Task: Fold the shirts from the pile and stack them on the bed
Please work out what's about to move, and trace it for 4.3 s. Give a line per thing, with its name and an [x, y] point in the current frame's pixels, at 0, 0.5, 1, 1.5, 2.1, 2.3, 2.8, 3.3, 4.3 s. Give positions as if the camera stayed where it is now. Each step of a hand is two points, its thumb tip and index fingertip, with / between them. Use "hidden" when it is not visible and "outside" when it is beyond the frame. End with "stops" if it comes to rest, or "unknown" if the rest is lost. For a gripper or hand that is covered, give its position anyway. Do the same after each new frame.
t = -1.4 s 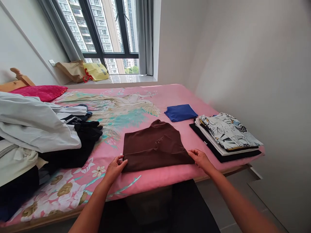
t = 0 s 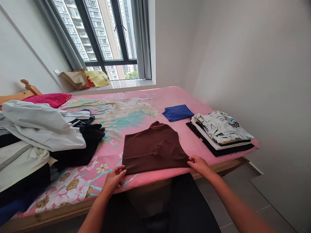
left hand: [127, 170]/[125, 167] [128, 170]/[131, 166] [136, 171]/[131, 160] [139, 167]/[137, 159] [161, 146]/[158, 139] [157, 145]/[157, 142] [160, 142]/[159, 142] [159, 143]/[159, 143] [128, 163]/[127, 156]
right hand: [189, 162]/[189, 163] [186, 161]/[182, 158] [179, 168]/[180, 156] [176, 166]/[174, 160] [177, 169]/[174, 160] [178, 169]/[174, 159] [180, 175]/[177, 163] [177, 171]/[179, 158] [167, 163]/[165, 153]

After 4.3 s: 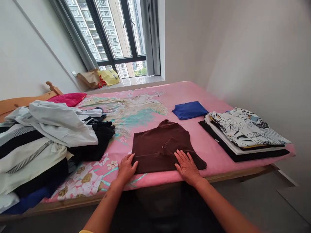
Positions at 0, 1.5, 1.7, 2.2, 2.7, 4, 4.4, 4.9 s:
brown shirt: [164, 148] [162, 150] [163, 149] [162, 150] [161, 143] [160, 135] [161, 135] [162, 137]
left hand: [137, 161]/[135, 154] [146, 167]/[151, 160] [145, 168]/[147, 156] [146, 144]/[144, 138] [141, 138]/[137, 133] [163, 123]/[162, 124] [163, 124]/[166, 123] [165, 130]/[165, 128]
right hand: [176, 164]/[174, 154] [170, 159]/[167, 153] [170, 157]/[170, 148] [167, 140]/[168, 134] [169, 127]/[169, 125] [171, 124]/[173, 122] [174, 126]/[175, 125] [175, 124]/[176, 124]

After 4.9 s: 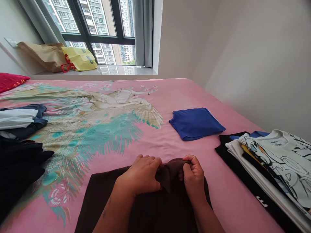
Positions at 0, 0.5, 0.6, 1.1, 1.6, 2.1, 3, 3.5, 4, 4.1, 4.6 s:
brown shirt: [153, 204] [154, 205] [154, 205] [152, 199] [152, 197] [153, 197] [152, 195] stops
left hand: [162, 184]/[161, 172] [161, 186]/[171, 169] [162, 182]/[173, 175] [152, 155]/[159, 152] [153, 155]/[158, 156] [153, 146]/[158, 145] [156, 158]/[159, 152] [149, 158]/[139, 164] [149, 161]/[144, 160] [149, 161]/[144, 162] [151, 158]/[150, 160]
right hand: [183, 163]/[184, 160] [183, 162]/[183, 157] [183, 161]/[183, 157] [183, 160]/[183, 157] [183, 159]/[183, 156] [183, 157]/[182, 156] [170, 165]/[167, 164] stops

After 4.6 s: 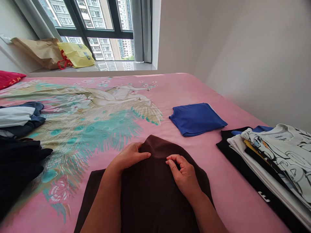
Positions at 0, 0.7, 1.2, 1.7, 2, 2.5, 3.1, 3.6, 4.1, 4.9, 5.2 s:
brown shirt: [150, 193] [148, 191] [148, 189] [147, 189] [150, 188] [147, 193] [148, 187] [155, 184] [159, 182] [156, 187] [153, 186]
left hand: [150, 155]/[149, 157] [144, 160]/[147, 158] [144, 159]/[147, 152] [145, 158]/[149, 154] [144, 154]/[148, 148] [146, 153]/[146, 146] [151, 150]/[149, 145] [158, 148]/[157, 146] [169, 142]/[166, 144] [152, 149]/[141, 151] [148, 152]/[142, 143]
right hand: [170, 161]/[167, 160] [167, 144]/[170, 140] [162, 143]/[168, 141] [159, 141]/[159, 135] [158, 140]/[160, 140] [156, 153]/[156, 156] [156, 162]/[154, 162] [159, 161]/[157, 163] [162, 160]/[158, 162] [167, 150]/[161, 147] [161, 156]/[156, 154]

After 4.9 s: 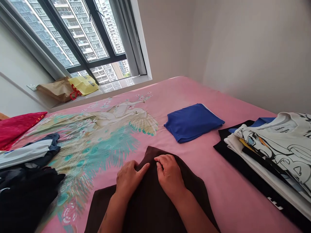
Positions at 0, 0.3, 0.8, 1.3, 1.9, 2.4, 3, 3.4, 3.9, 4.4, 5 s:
brown shirt: [151, 203] [148, 202] [148, 213] [147, 225] outside outside outside outside outside outside outside
left hand: [146, 163]/[137, 166] [142, 167]/[138, 158] [133, 179]/[130, 176] [97, 200]/[98, 201] [95, 200]/[98, 201] [95, 204]/[97, 203] outside outside outside outside outside
right hand: [159, 164]/[153, 161] [155, 169]/[150, 169] [150, 176]/[144, 174] [154, 169]/[151, 164] [152, 166]/[155, 145] [148, 170]/[148, 165] [175, 232]/[176, 228] outside outside outside outside

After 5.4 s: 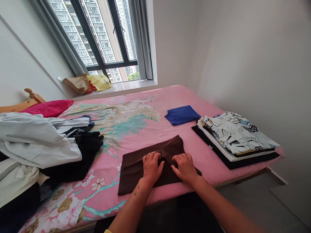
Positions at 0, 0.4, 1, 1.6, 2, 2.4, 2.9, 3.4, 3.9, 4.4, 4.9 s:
left hand: [161, 162]/[161, 156] [169, 169]/[167, 151] [166, 152]/[168, 146] [172, 163]/[175, 155] [166, 145]/[170, 143] [174, 152]/[173, 143] [173, 152]/[170, 141] [177, 153]/[169, 141] [147, 149]/[144, 143] [115, 190]/[117, 180] [122, 173]/[122, 180]
right hand: [173, 164]/[173, 161] [178, 161]/[177, 161] [172, 165]/[167, 156] [177, 149]/[175, 140] [183, 146]/[178, 140] [180, 144]/[182, 147] [168, 148]/[169, 141] [189, 146]/[188, 142] [200, 152]/[196, 150] [199, 156]/[196, 153] [199, 156]/[195, 154]

